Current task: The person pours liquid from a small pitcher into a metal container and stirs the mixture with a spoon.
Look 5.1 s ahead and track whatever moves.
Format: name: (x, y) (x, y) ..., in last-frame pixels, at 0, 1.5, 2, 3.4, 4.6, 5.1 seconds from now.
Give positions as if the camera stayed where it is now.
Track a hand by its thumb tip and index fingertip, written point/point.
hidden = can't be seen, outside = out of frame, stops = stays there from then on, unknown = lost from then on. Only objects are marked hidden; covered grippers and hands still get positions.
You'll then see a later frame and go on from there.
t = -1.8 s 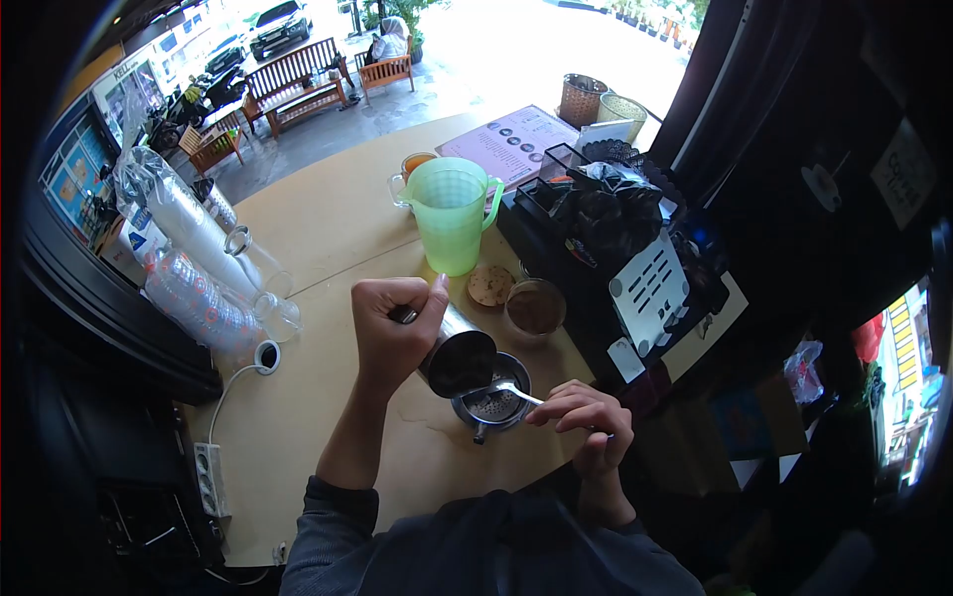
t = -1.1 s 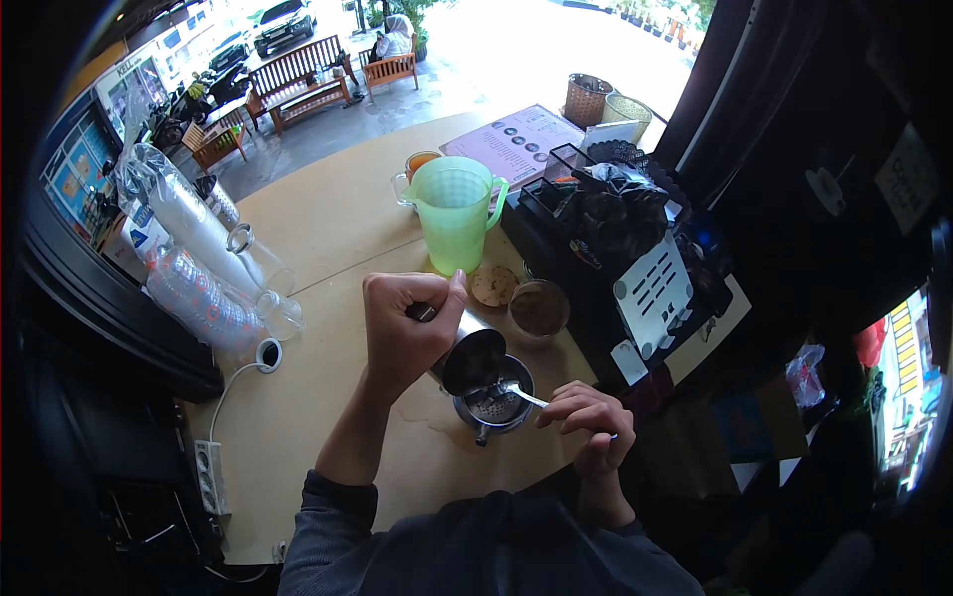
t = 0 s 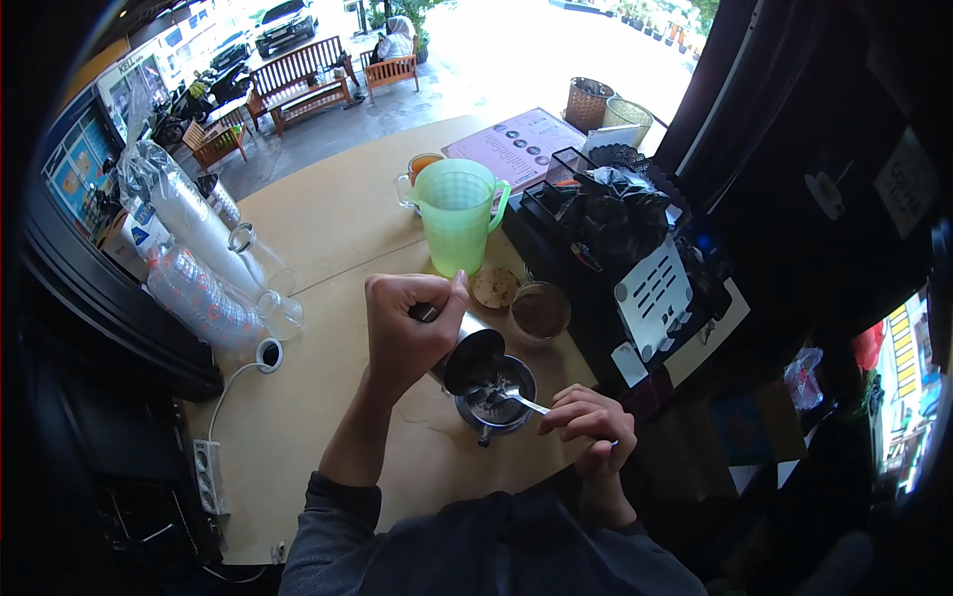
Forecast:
small stainless steel pitcher: (469, 355) (424, 338) stops
metal spoon: (532, 405) (514, 401) (530, 387) (514, 396) (610, 329) (558, 315)
left hand: (464, 277)/(430, 320) (418, 290)/(403, 308) (422, 299)/(413, 319) stops
right hand: (611, 453)/(566, 429) (581, 441)/(538, 425) (607, 443)/(563, 417) (532, 474)/(531, 433) (672, 388)/(653, 373) (596, 326)/(586, 329)

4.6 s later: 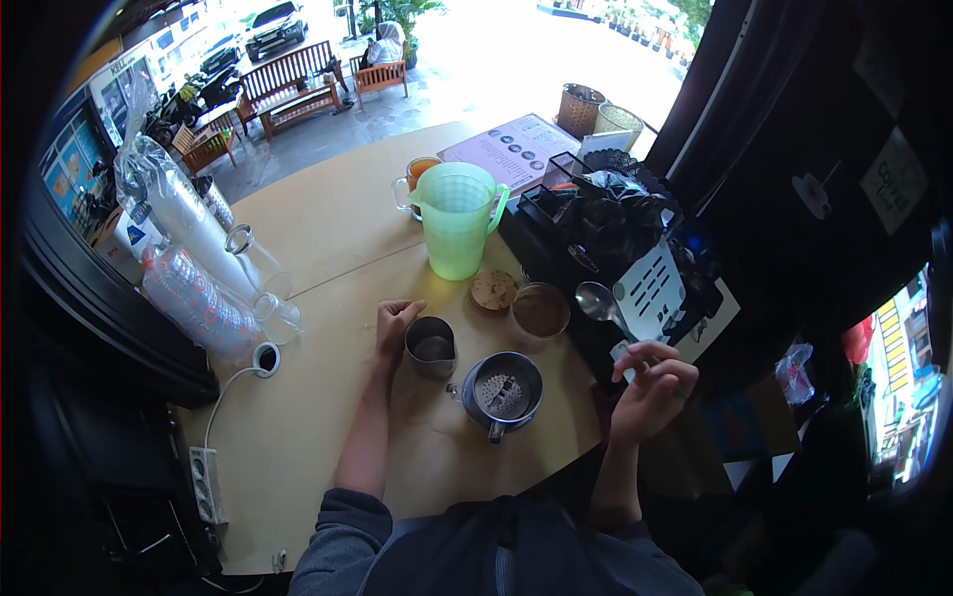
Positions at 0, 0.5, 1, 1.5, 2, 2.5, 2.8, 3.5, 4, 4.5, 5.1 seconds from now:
small stainless steel pitcher: (430, 346) (429, 344) (428, 347) (429, 347) (428, 347) (429, 347) (430, 345) (450, 331) (484, 341) (495, 344) (452, 345)
metal spoon: (615, 323) (561, 313) (557, 313) (542, 315) (543, 320) (581, 327) (559, 381) (554, 397) (559, 402) (561, 399) (545, 398)
left hand: (423, 301)/(416, 322) (421, 300)/(414, 322) (421, 300)/(411, 322) (423, 301)/(413, 323) (423, 302)/(415, 323) (423, 301)/(415, 323) (423, 300)/(414, 321) (442, 251)/(411, 292) (486, 270)/(451, 302) (498, 273)/(466, 306) (425, 274)/(412, 321)
right hand: (676, 377)/(656, 365) (599, 323)/(588, 326) (581, 314)/(571, 320) (569, 312)/(558, 322) (572, 310)/(560, 321) (658, 318)/(633, 323) (660, 398)/(623, 389) (632, 441)/(597, 415) (641, 443)/(600, 418) (659, 422)/(610, 402) (607, 445)/(563, 415)

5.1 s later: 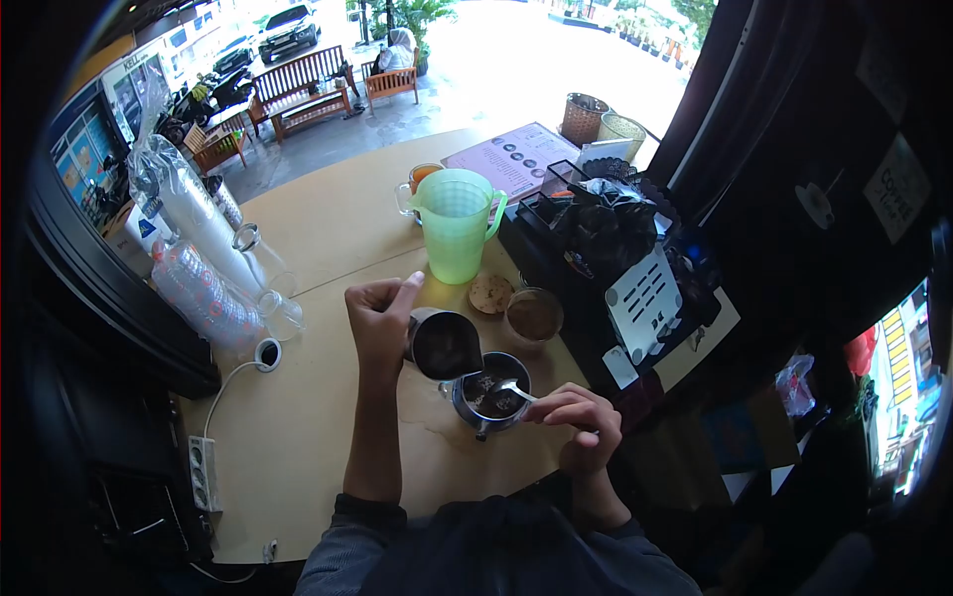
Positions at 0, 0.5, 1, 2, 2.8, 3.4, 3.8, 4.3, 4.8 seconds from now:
small stainless steel pitcher: (441, 343) (420, 342) (408, 345) (445, 340) (467, 349) (473, 346) (484, 355) (469, 338) (467, 345)
metal spoon: (526, 395) (504, 374) (501, 388) (521, 395) (526, 380) (532, 372) (531, 386) (533, 375) (521, 384)
left hand: (418, 274)/(403, 318) (400, 290)/(385, 319) (390, 287)/(372, 318) (434, 266)/(415, 312) (476, 279)/(440, 316) (482, 282)/(448, 315) (494, 286)/(452, 317) (473, 269)/(443, 311) (469, 271)/(439, 316)
right hand: (584, 443)/(545, 413) (589, 391)/(537, 385) (589, 398)/(537, 397) (600, 415)/(553, 410) (621, 391)/(561, 392) (629, 386)/(570, 384) (633, 374)/(571, 384) (616, 405)/(565, 389) (540, 469)/(543, 421)

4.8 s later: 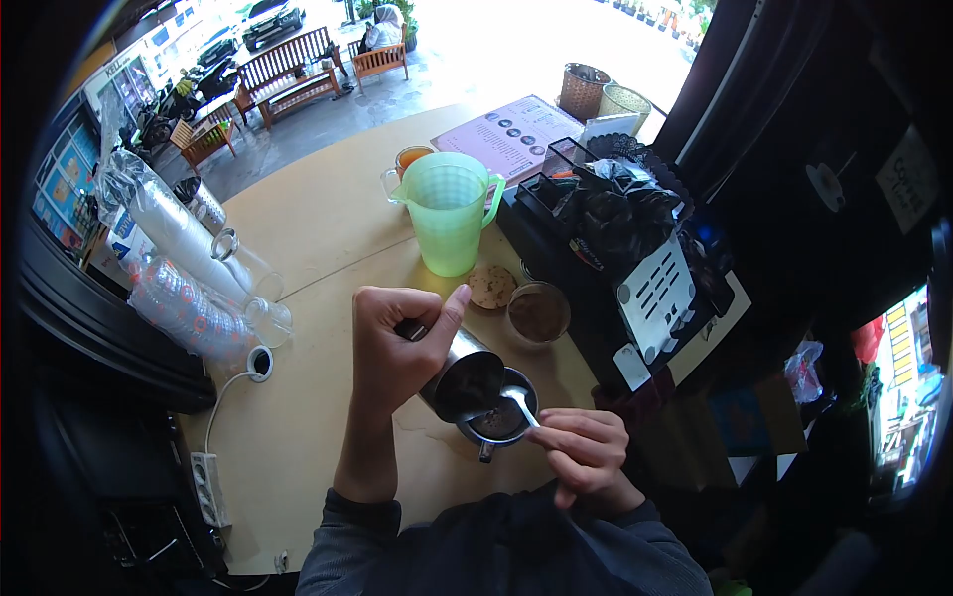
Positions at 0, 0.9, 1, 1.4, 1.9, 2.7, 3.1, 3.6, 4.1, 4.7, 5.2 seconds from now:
small stainless steel pitcher: (463, 377) (465, 382) (465, 380) (469, 383) (476, 369) (474, 374) (482, 372) (475, 385) (489, 398) (467, 388) (486, 394)
metal spoon: (527, 413) (519, 392) (517, 391) (527, 409) (521, 400) (519, 404) (519, 416) (509, 418) (529, 409) (511, 419) (527, 410)
left hand: (463, 289)/(430, 344) (473, 301)/(428, 342) (474, 301)/(434, 341) (479, 301)/(445, 338) (471, 286)/(435, 335) (472, 289)/(436, 338) (480, 292)/(444, 336) (468, 301)/(432, 346) (495, 310)/(456, 357) (457, 303)/(416, 354) (488, 305)/(450, 352)
right hand: (549, 508)/(552, 452) (578, 395)/(563, 394) (578, 399)/(562, 398) (579, 433)/(564, 413) (570, 460)/(553, 415) (560, 472)/(548, 422) (568, 469)/(550, 423) (575, 461)/(546, 423) (582, 467)/(561, 420) (578, 466)/(551, 424) (588, 462)/(558, 421)

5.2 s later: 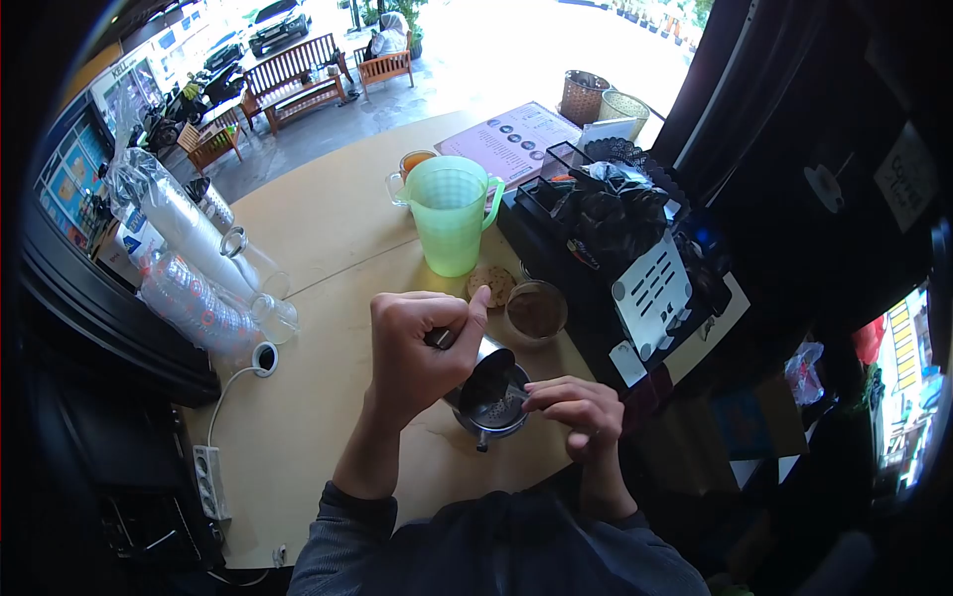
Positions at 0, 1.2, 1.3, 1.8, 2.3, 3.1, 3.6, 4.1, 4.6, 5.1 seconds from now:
small stainless steel pitcher: (479, 375) (473, 371) (472, 373) (470, 372) (461, 369) (430, 373) (425, 385) (431, 383) (426, 365) (435, 364)
metal spoon: (520, 395) (536, 399) (540, 407) (527, 406) (514, 391) (514, 389) (518, 400) (517, 408) (539, 426) (514, 409)
left hand: (482, 292)/(446, 335) (472, 290)/(436, 334) (472, 291)/(438, 335) (468, 289)/(436, 334) (447, 284)/(406, 338) (387, 295)/(369, 352) (381, 307)/(369, 363) (385, 298)/(367, 360) (381, 283)/(363, 346) (388, 289)/(382, 343)
right hand: (578, 445)/(551, 408) (612, 454)/(579, 415) (618, 462)/(584, 420) (587, 450)/(562, 411) (570, 436)/(546, 412) (545, 440)/(539, 407) (557, 439)/(545, 415) (536, 455)/(541, 431) (591, 494)/(577, 449) (558, 450)/(552, 419)

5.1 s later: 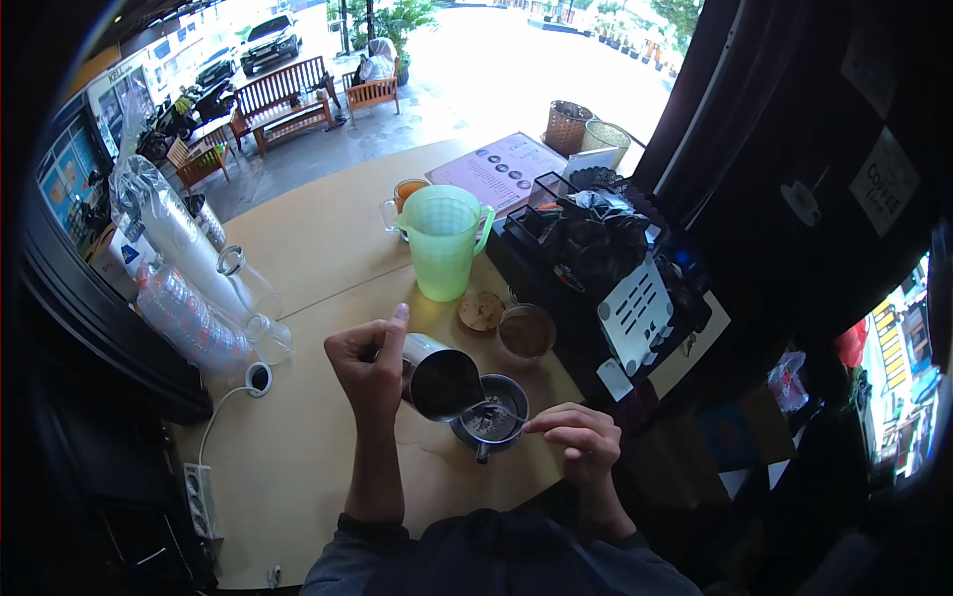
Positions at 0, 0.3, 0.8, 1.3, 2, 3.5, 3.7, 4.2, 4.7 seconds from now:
small stainless steel pitcher: (439, 378) (442, 384) (443, 384) (444, 371) (447, 364) (448, 388) (452, 387) (474, 388) (481, 387)
metal spoon: (515, 417) (519, 415) (570, 337) (549, 320) (541, 314) (524, 412) stops
left hand: (395, 308)/(389, 359) (400, 311)/(394, 363) (396, 308)/(385, 366) (402, 300)/(401, 351) (404, 299)/(407, 345) (407, 315)/(394, 370) (417, 310)/(403, 363) (464, 308)/(439, 353) (482, 313)/(457, 347)
right hand: (559, 452)/(550, 426) (568, 452)/(554, 428) (627, 342)/(620, 342) (573, 311)/(567, 317) (563, 305)/(558, 311) (573, 426)/(565, 417) (551, 431)/(549, 427) (545, 431)/(545, 427) (541, 430)/(545, 421)

